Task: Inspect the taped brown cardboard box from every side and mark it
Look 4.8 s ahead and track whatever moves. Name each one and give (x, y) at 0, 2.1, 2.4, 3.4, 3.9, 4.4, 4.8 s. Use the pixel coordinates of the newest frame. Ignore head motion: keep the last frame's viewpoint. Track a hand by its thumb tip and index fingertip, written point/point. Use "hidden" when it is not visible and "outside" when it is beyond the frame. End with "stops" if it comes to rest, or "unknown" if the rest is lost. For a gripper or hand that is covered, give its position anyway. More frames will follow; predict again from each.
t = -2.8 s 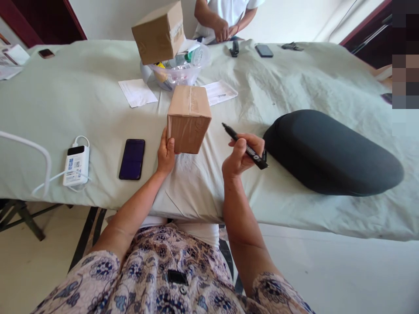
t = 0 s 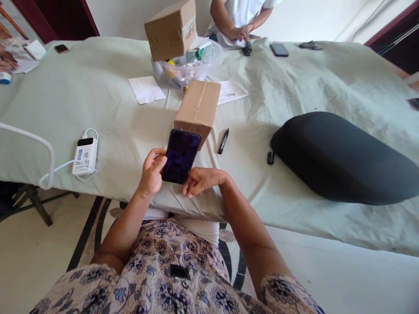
taped brown cardboard box: (198, 112) (197, 113) (192, 115) (203, 120) (206, 126) (197, 126) (192, 125)
smartphone with dark purple screen: (181, 157) (131, 151) stops
left hand: (168, 156)/(164, 154) (189, 142)/(173, 124) (189, 142)/(165, 123) (190, 151)/(174, 122) (180, 151)/(166, 116) unknown
right hand: (188, 199)/(181, 192) (194, 146)/(204, 143) (192, 149)/(198, 146) (212, 136)/(242, 120) (253, 126)/(246, 135) (238, 128)/(235, 135) (230, 130)/(228, 138)

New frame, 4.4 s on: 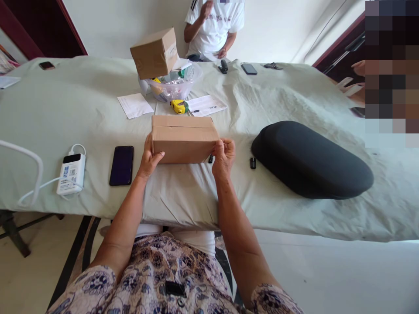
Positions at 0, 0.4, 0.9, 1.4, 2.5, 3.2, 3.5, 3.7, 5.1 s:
taped brown cardboard box: (185, 139) (180, 138) (182, 139) (182, 138) (181, 136) (181, 134) (180, 132) (180, 131) (181, 135)
right hand: (221, 139)/(219, 145) (214, 142)/(214, 149) (202, 143)/(213, 150) (211, 142)/(215, 143) (198, 149)/(199, 138) (201, 151)/(207, 136) (196, 155)/(204, 141) (194, 154)/(205, 138) (210, 143)/(208, 142)

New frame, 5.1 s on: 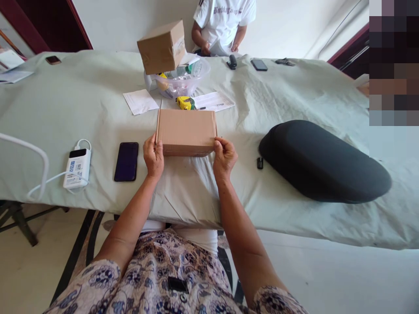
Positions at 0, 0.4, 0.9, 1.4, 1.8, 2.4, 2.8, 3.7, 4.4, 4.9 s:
left hand: (158, 142)/(157, 135) (162, 144)/(160, 145) (161, 144)/(159, 149) (180, 149)/(156, 138) (169, 144)/(154, 135) (159, 143)/(154, 136) (161, 144)/(156, 136) (159, 143)/(155, 137) (181, 156)/(178, 150) (192, 164)/(197, 160)
right hand: (217, 141)/(214, 140) (210, 144)/(213, 143) (206, 151)/(206, 150) (191, 148)/(210, 144) (209, 142)/(211, 141) (217, 142)/(215, 144) (220, 141)/(219, 147) (210, 144)/(217, 133) (199, 146)/(205, 137) (194, 148)/(193, 142)

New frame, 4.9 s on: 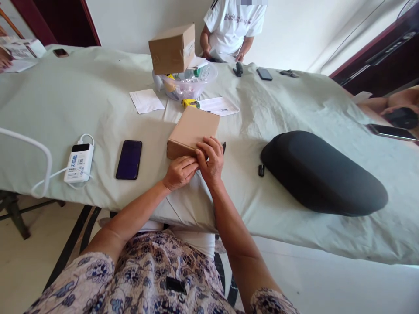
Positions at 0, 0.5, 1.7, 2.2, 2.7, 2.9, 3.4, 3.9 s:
taped brown cardboard box: (192, 134) (191, 135) (192, 131) (192, 130) (203, 132) (206, 133) (208, 130) (203, 125)
left hand: (195, 167)/(201, 163) (189, 153)/(174, 136) (173, 158)/(170, 153) (188, 156)/(171, 145) (175, 153)/(172, 147) (175, 154)/(172, 148) (177, 145)/(178, 134) (175, 143)/(174, 141)
right hand: (198, 150)/(197, 145) (193, 154)/(197, 148) (205, 159)/(205, 153) (192, 152)/(208, 149) (226, 156)/(221, 150) (233, 162)/(229, 155) (231, 145)/(233, 131) (214, 146)/(212, 143)

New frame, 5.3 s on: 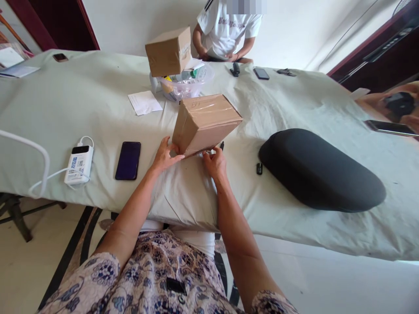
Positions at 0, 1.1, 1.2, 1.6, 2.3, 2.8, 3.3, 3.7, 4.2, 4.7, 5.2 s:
taped brown cardboard box: (205, 125) (178, 119) (176, 119) (178, 122) (171, 127) (187, 133) (185, 135) (184, 136) (185, 136) (188, 137) (190, 137)
left hand: (183, 158)/(177, 153) (183, 148)/(179, 155) (182, 147)/(179, 154) (185, 152)/(182, 157) (160, 143)/(158, 144) (164, 144)/(156, 142) (167, 143)/(157, 135) (166, 142)/(160, 140) (166, 143)/(160, 140) (160, 141)/(160, 142) (162, 139)/(160, 130)
right hand: (203, 152)/(208, 149) (183, 157)/(205, 134) (182, 158)/(203, 134) (186, 162)/(208, 132) (185, 157)/(187, 147) (200, 149)/(204, 155) (205, 145)/(217, 131) (203, 141)/(209, 133) (199, 141)/(209, 133) (203, 143)/(213, 135) (206, 144)/(215, 136)

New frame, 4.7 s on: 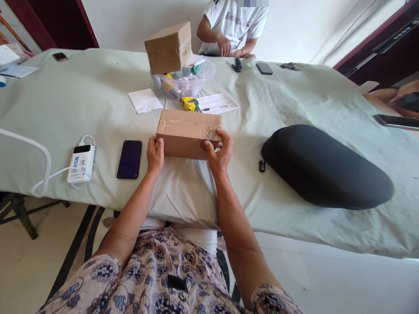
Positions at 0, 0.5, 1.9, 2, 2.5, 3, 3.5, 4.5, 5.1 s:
taped brown cardboard box: (189, 134) (190, 135) (195, 133) stops
black marker pen: hidden hidden (236, 135) (223, 137) (175, 156) (180, 152) (234, 151) hidden (226, 150)
smartphone with dark purple screen: (130, 159) (130, 159) (130, 159) (130, 159) (130, 159) (130, 159) (130, 159) (140, 162) (155, 159)
left hand: (161, 139)/(161, 140) (163, 137)/(161, 128) (179, 151)/(167, 134) (178, 152)/(167, 134) (176, 153)/(169, 135) (173, 153)/(170, 136) (148, 146)/(143, 134) (128, 159)/(131, 158) (144, 161)/(141, 159)
right hand: (205, 141)/(214, 132) (207, 141)/(216, 133) (216, 149)/(245, 129) (205, 156)/(235, 130) (178, 158)/(174, 153) (181, 156)/(177, 150) (226, 147)/(233, 142) (218, 146)/(219, 137) (175, 188)/(165, 172)

